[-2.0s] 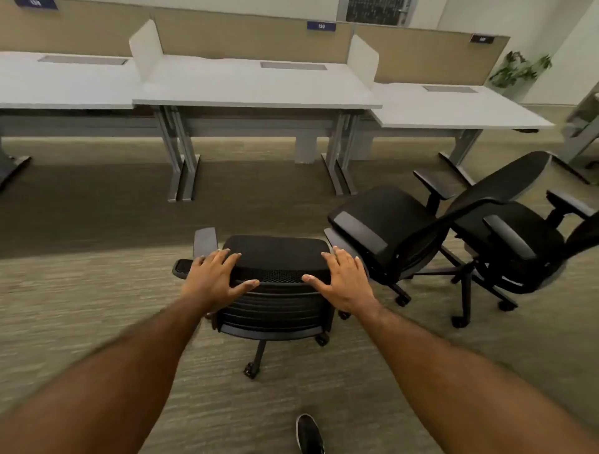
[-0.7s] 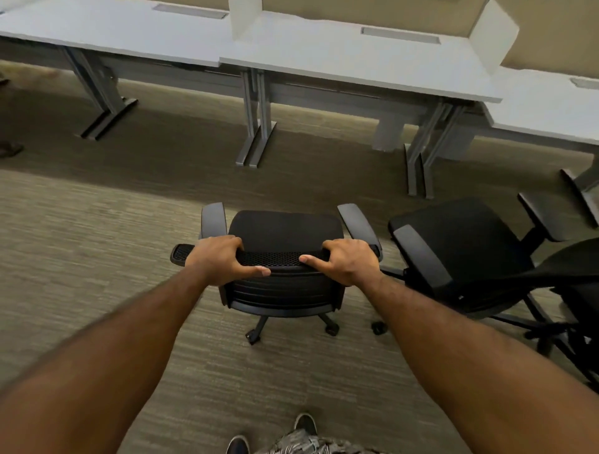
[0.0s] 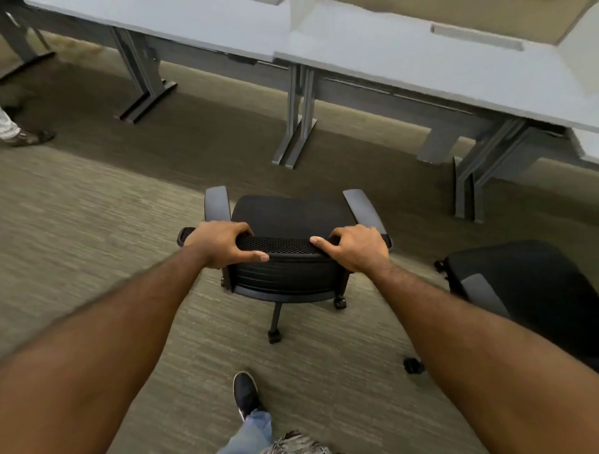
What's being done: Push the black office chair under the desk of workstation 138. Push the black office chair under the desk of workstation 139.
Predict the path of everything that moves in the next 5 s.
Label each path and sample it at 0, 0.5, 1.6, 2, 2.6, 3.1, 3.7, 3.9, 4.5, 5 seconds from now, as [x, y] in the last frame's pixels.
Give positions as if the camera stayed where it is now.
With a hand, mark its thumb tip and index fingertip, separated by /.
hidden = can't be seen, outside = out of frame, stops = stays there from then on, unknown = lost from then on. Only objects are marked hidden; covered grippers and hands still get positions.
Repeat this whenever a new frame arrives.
black mesh-back office chair: [285, 255] [240, 196] [173, 88] [138, 63] [129, 36] [128, 26] [112, 16] [225, 133] stops
left hand: [269, 252]/[253, 234] [221, 189]/[215, 183] [154, 78]/[152, 86] [116, 50]/[120, 57] [102, 21]/[111, 32] [107, 10]/[115, 17] outside/[122, 1] outside [145, 6]/outside [147, 37]/[199, 12]
right hand: [311, 239]/[335, 247] [260, 178]/[287, 195] [181, 78]/[206, 88] [140, 49]/[170, 62] [125, 21]/[153, 37] [127, 9]/[153, 24] outside/[163, 3] outside [157, 22]/[192, 20] [149, 71]/[184, 70]

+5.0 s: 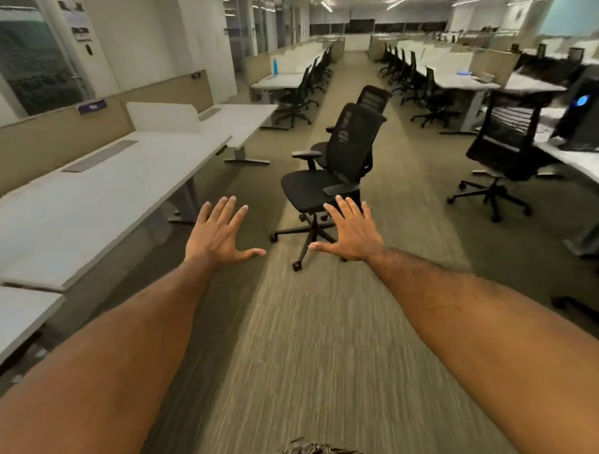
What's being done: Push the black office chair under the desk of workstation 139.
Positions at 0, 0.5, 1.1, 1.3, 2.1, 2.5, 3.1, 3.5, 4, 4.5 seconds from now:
left hand: [266, 249]/[244, 202] [363, 182]/[347, 154] [405, 148]/[391, 130] [413, 143]/[395, 130] [402, 123]/[383, 116] [390, 116]/[370, 112] [384, 107]/[365, 107] [379, 112]/[368, 122] [380, 113]/[374, 128] [369, 114]/[365, 128]
right hand: [310, 245]/[326, 203] [401, 191]/[419, 160] [435, 151]/[441, 130] [445, 141]/[446, 123] [419, 118]/[414, 106] [401, 109]/[391, 101] [378, 100]/[368, 92] [366, 104]/[352, 103] [370, 105]/[361, 115] [359, 108]/[347, 120]

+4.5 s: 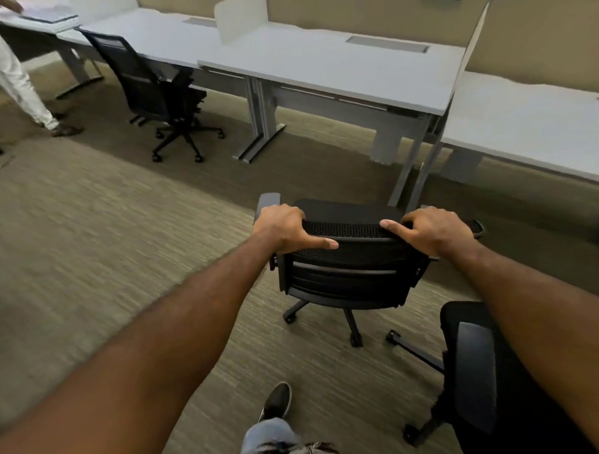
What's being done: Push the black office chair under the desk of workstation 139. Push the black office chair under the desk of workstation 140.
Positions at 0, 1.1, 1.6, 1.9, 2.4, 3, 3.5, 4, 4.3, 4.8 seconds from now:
black mesh-back office chair: [346, 255] [304, 176] [296, 143] [294, 132] [291, 119] [292, 116] [319, 105] stops
left hand: [339, 242]/[299, 235] [273, 126]/[266, 127] [263, 83]/[257, 88] [262, 69]/[258, 74] [256, 52]/[257, 60] [259, 46]/[260, 54] [285, 28]/[298, 22] [317, 53]/[339, 44] [325, 102]/[361, 90] [343, 249]/[406, 239]
right hand: [380, 220]/[397, 231] [308, 112]/[325, 130] [282, 82]/[305, 95] [279, 70]/[301, 83] [274, 55]/[297, 67] [279, 52]/[301, 62] [311, 37]/[334, 24] [342, 76]/[378, 67] [348, 149]/[396, 150] [349, 314]/[419, 359]

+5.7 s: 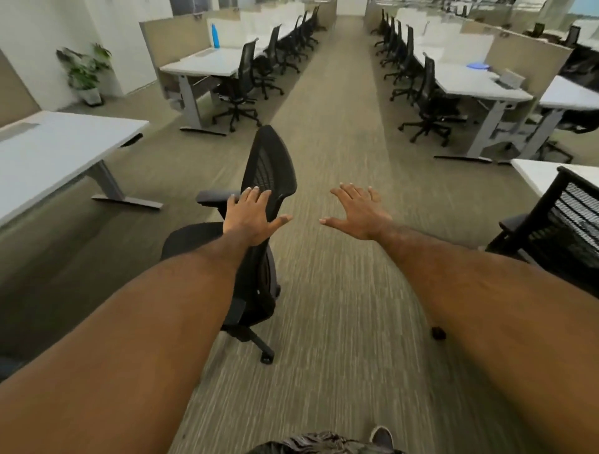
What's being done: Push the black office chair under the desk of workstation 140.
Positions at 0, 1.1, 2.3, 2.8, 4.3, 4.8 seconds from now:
black mesh-back office chair: [245, 243] [245, 243] [236, 227] [189, 213] [92, 155] [86, 141]
left hand: [290, 215]/[266, 189] [299, 145]/[267, 132] [261, 162]/[229, 189] [195, 157]/[165, 182] [69, 121]/[51, 141] [58, 116]/[40, 135]
right hand: [322, 218]/[335, 188] [305, 123]/[297, 106] [252, 142]/[252, 146] [198, 140]/[202, 148] [84, 113]/[98, 120] [74, 109]/[89, 117]

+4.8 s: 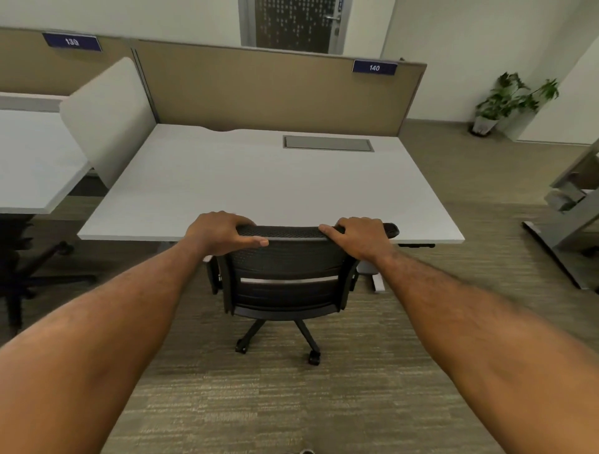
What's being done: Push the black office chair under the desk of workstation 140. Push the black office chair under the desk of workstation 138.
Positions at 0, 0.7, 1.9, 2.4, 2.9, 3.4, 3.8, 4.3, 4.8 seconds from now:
black mesh-back office chair: [288, 271] [51, 265] stops
left hand: [267, 239]/[253, 228] [213, 173]/[183, 145] outside outside outside outside outside outside outside
right hand: [320, 228]/[340, 238] [279, 163]/[298, 151] outside outside outside outside outside outside outside

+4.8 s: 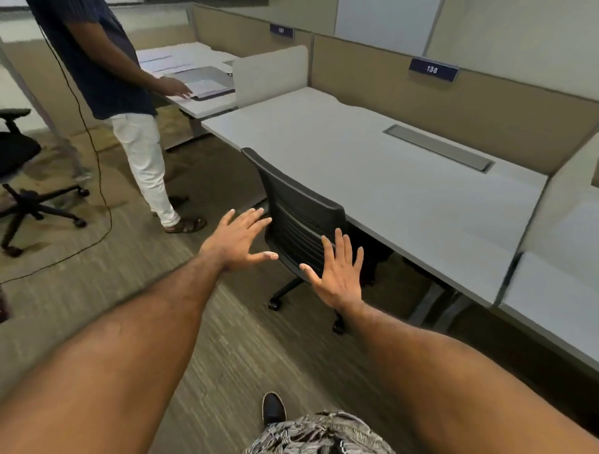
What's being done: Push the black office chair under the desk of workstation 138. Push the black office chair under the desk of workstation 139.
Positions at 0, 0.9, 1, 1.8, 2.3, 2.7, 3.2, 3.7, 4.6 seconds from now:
black mesh-back office chair: [304, 229] [304, 229] [304, 229] [288, 192] [264, 136] [264, 136] [264, 136] hidden hidden
left hand: [275, 253]/[268, 216] [267, 164]/[280, 145] [273, 165]/[286, 148] [283, 175]/[291, 177] [302, 171]/[314, 174] [347, 196]/[377, 196] [350, 325]/[409, 342] outside outside
right hand: [303, 263]/[325, 235] [296, 174]/[325, 167] [300, 175]/[329, 171] [306, 177]/[320, 198] [320, 175]/[340, 192] [363, 220]/[396, 241] [358, 382]/[391, 450] outside unknown

